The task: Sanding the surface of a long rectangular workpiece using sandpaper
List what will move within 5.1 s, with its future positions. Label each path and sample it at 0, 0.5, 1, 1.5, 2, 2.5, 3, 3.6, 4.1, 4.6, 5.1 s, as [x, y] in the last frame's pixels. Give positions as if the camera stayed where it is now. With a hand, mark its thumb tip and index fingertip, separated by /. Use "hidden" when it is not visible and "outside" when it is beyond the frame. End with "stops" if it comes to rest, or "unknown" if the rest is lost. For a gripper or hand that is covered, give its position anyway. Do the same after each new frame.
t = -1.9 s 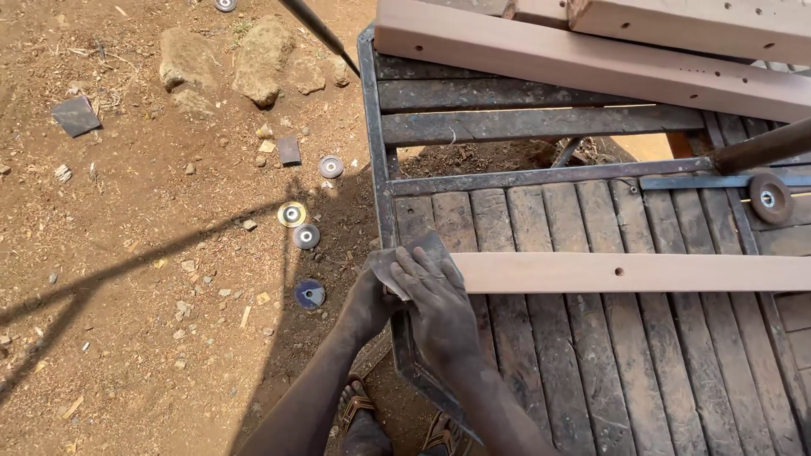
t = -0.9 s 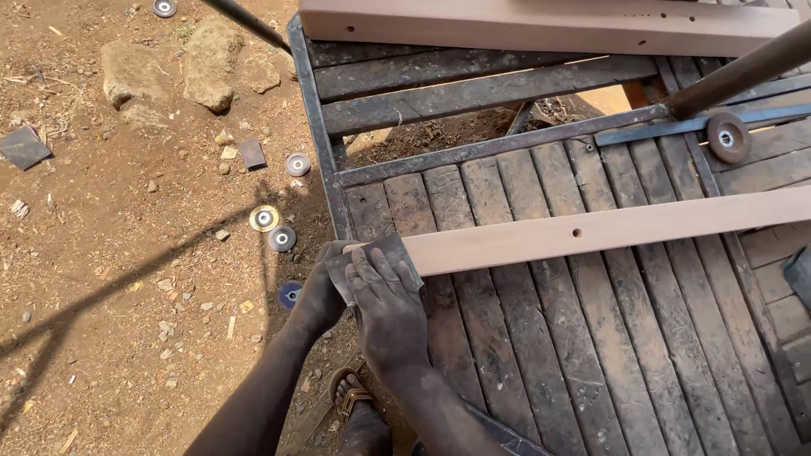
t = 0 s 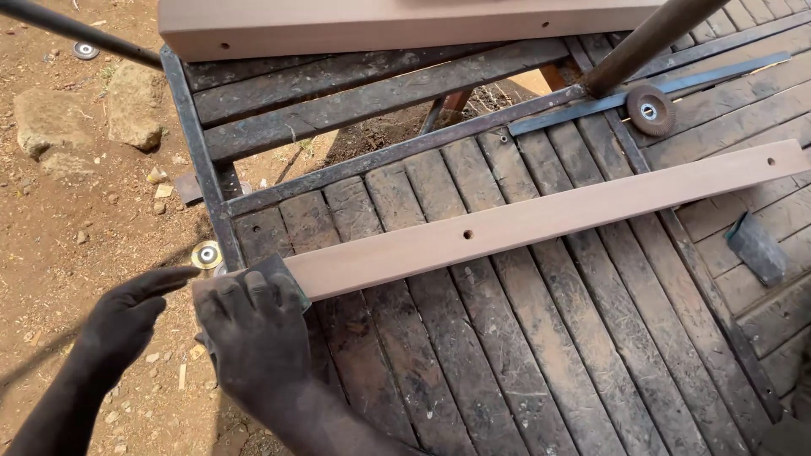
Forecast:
long pinkish workpiece with two holes: [509, 225] [504, 222] [506, 229] [502, 230] [500, 233] [494, 234] [477, 225] [307, 242] stops
dark gray sandpaper piece: [264, 289] [645, 196] [460, 237] [458, 220] [601, 208] [697, 200] [639, 211] [611, 184] [499, 212] [519, 222] [538, 226]
left hand: [165, 313]/[196, 275] [366, 191]/[346, 225] [353, 196]/[336, 232] [348, 200]/[335, 226] [352, 203]/[336, 232] [361, 199]/[335, 241] [501, 256]/[485, 206] [338, 180]/[321, 223] [330, 193]/[321, 226] stops
right hand: [198, 334]/[200, 287] [614, 209]/[613, 186] [426, 278]/[417, 244] [411, 239]/[413, 205] [551, 195]/[560, 184] [669, 202]/[667, 177] [604, 193]/[618, 175] [588, 202]/[575, 170] [464, 246]/[460, 212] [482, 260]/[483, 221] [530, 251]/[507, 217]

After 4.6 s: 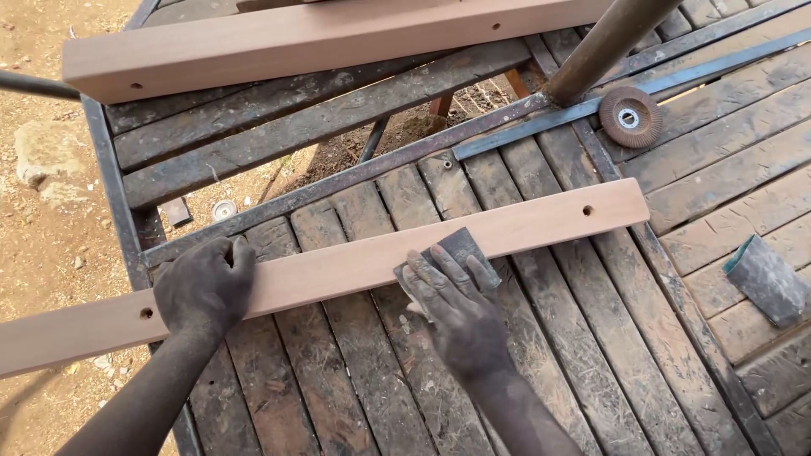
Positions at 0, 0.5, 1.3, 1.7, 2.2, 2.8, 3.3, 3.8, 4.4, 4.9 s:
long pinkish workpiece with two holes: [209, 298] [212, 296] [214, 295] [205, 298] [216, 298] [231, 295] [231, 295] [235, 295] [243, 297] [229, 297]
dark gray sandpaper piece: [449, 266] [472, 270] [567, 259] [637, 231] [649, 221] [632, 227] [658, 236] [622, 225] [573, 232] [649, 207]
left hand: [238, 243]/[239, 269] [239, 242]/[239, 273] [238, 245]/[237, 270] [233, 242]/[233, 274] [499, 205]/[452, 222] [495, 202]/[452, 223] [489, 205]/[450, 223] stops
right hand: [410, 308]/[403, 269] [467, 296]/[432, 262] [549, 280]/[536, 236] [616, 261]/[610, 206] [622, 235]/[625, 211] [605, 251]/[591, 225] [632, 254]/[629, 220] [600, 257]/[582, 226] [531, 256]/[525, 232] [622, 222]/[615, 212]

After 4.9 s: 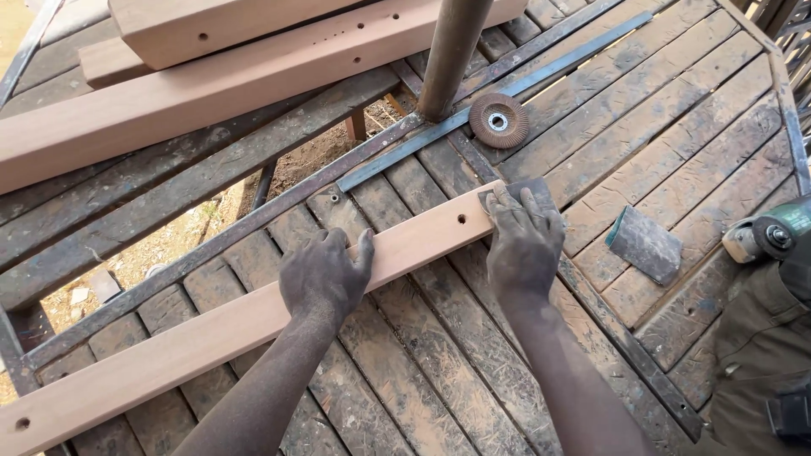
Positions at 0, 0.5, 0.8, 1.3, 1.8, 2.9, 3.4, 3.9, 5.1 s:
long pinkish workpiece with two holes: [96, 389] [105, 386] [98, 390] [90, 393] [100, 386] [238, 315] [246, 310] [255, 303] [230, 322]
dark gray sandpaper piece: [522, 205] [455, 232] [449, 224] [407, 245] [416, 245] [424, 273] [435, 243] [451, 240] [468, 242]
left hand: [371, 235]/[345, 259] [372, 235]/[346, 258] [363, 231]/[345, 255] [347, 228]/[341, 248] [350, 230]/[338, 251] [382, 245]/[354, 247] [377, 233]/[351, 249] [367, 231]/[356, 245] [383, 297]/[377, 242]
right hand: [502, 224]/[496, 215] [441, 269]/[421, 253] [419, 251]/[407, 233] [388, 288]/[363, 256] [371, 267]/[370, 268] [412, 250]/[458, 271] [392, 236]/[438, 220] [388, 249]/[441, 213] [443, 248]/[458, 217]

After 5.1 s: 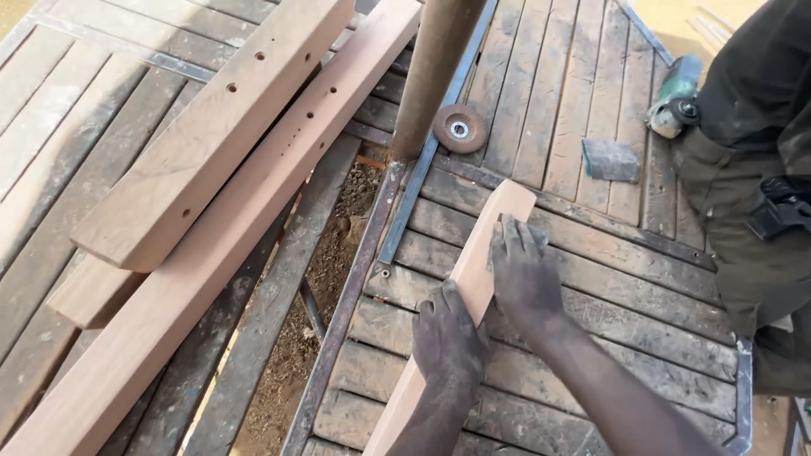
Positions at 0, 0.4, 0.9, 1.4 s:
dark gray sandpaper piece: [520, 241] [529, 209] [526, 238] [522, 222]
right hand: [503, 257]/[497, 226] [505, 217]/[511, 187] [519, 250]/[509, 224] [506, 238]/[503, 218]

